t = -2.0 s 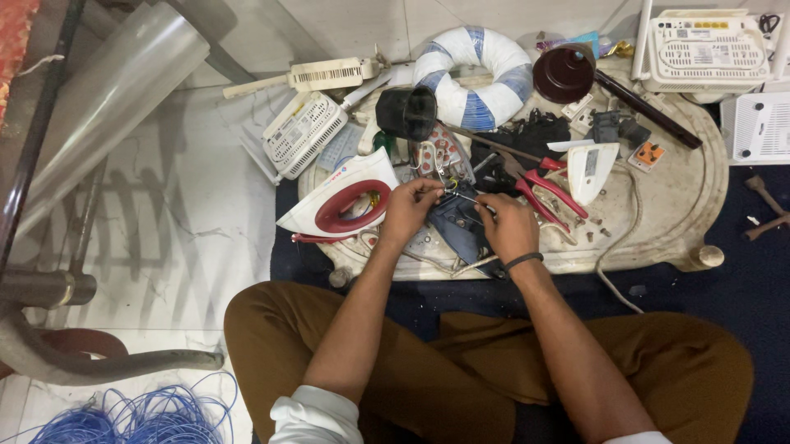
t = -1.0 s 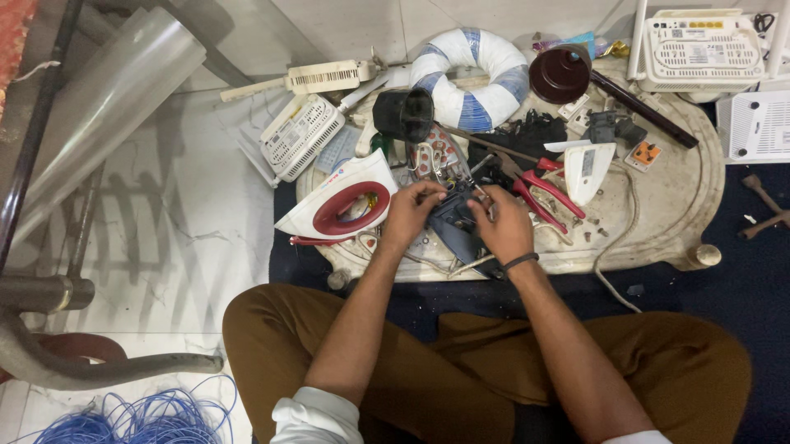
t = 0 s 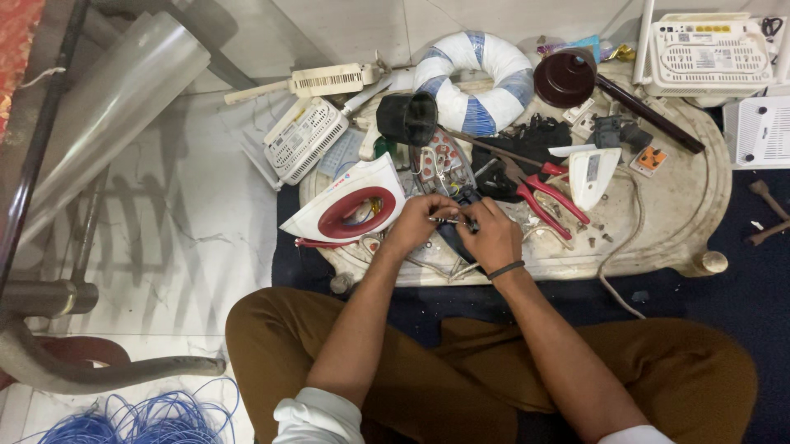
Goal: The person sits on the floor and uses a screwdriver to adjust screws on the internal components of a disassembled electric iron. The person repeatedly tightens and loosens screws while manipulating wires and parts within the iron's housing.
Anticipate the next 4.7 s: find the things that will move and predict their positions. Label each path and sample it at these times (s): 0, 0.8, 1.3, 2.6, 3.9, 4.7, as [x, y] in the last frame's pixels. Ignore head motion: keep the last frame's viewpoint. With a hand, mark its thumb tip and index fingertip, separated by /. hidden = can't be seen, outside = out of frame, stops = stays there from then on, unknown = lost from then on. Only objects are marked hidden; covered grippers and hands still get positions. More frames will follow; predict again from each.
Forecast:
green-handled screwdriver: [462, 222] [467, 225] [468, 224] [479, 209] [482, 204] [483, 199]
left hand: [455, 212]/[456, 209] [456, 237]/[470, 221] [453, 238]/[469, 221] [459, 209]/[463, 206] [465, 214]/[466, 202] [462, 210]/[459, 192]
right hand: [459, 219]/[467, 214] [467, 231]/[479, 220] [469, 231]/[479, 217] [468, 211]/[474, 206] [471, 203]/[479, 198] [472, 204]/[472, 196]

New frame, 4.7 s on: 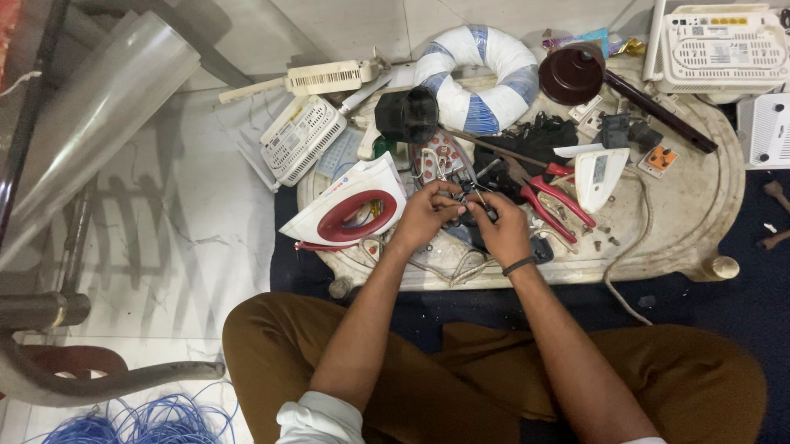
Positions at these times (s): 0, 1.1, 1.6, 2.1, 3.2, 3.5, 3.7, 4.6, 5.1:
green-handled screwdriver: [483, 201] [496, 191] [479, 199] [480, 213] [481, 216] [480, 216] [481, 217] [496, 207] [497, 221]
left hand: [461, 212]/[458, 193] [457, 194]/[445, 192] [452, 193]/[437, 192] [447, 191]/[425, 185] [445, 191]/[424, 182] [446, 192]/[423, 182] [445, 192]/[423, 182] [452, 198]/[435, 184] [452, 193]/[441, 182]
right hand: [471, 206]/[472, 198] [488, 199]/[495, 181] [475, 207]/[476, 200] [479, 224]/[479, 216] [475, 224]/[477, 220] [476, 224]/[478, 220] [477, 225]/[478, 220] [492, 216]/[504, 209] [491, 228]/[510, 231]

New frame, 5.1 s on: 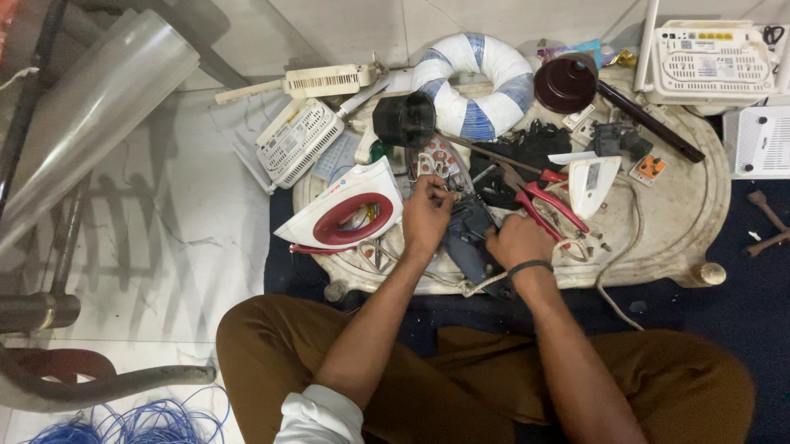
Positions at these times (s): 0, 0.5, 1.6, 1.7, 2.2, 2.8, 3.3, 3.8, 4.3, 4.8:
green-handled screwdriver: [495, 223] [503, 225] [489, 202] [487, 201] [491, 202] [488, 203] [483, 206] [487, 201] stops
left hand: [451, 195]/[440, 184] [457, 202]/[445, 186] [463, 201]/[448, 179] [463, 203]/[450, 179] [470, 208]/[464, 183] [464, 207]/[461, 201] stops
right hand: [489, 231]/[508, 234] [497, 232]/[518, 232] [477, 207]/[485, 192] [475, 207]/[484, 191] [476, 206]/[481, 198] stops

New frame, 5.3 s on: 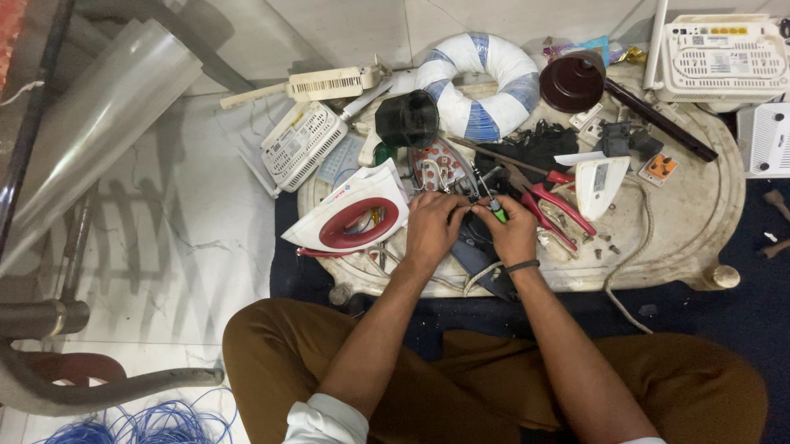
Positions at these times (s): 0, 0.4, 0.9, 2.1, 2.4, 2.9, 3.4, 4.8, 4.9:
green-handled screwdriver: [494, 205] [494, 203] [489, 211] [489, 219] [489, 219] [491, 222] [485, 223] stops
left hand: [466, 208]/[466, 203] [464, 206]/[463, 202] [454, 200]/[451, 198] [450, 196]/[447, 199] [449, 199]/[449, 196] [453, 203]/[454, 199] [457, 203]/[457, 199] [461, 197]/[459, 193] [463, 197]/[459, 192]
right hand: [476, 208]/[482, 201] [477, 207]/[484, 201] [483, 211]/[489, 208] [488, 226]/[494, 227] [489, 223]/[489, 229] [487, 231]/[499, 224] [481, 233]/[491, 235] stops

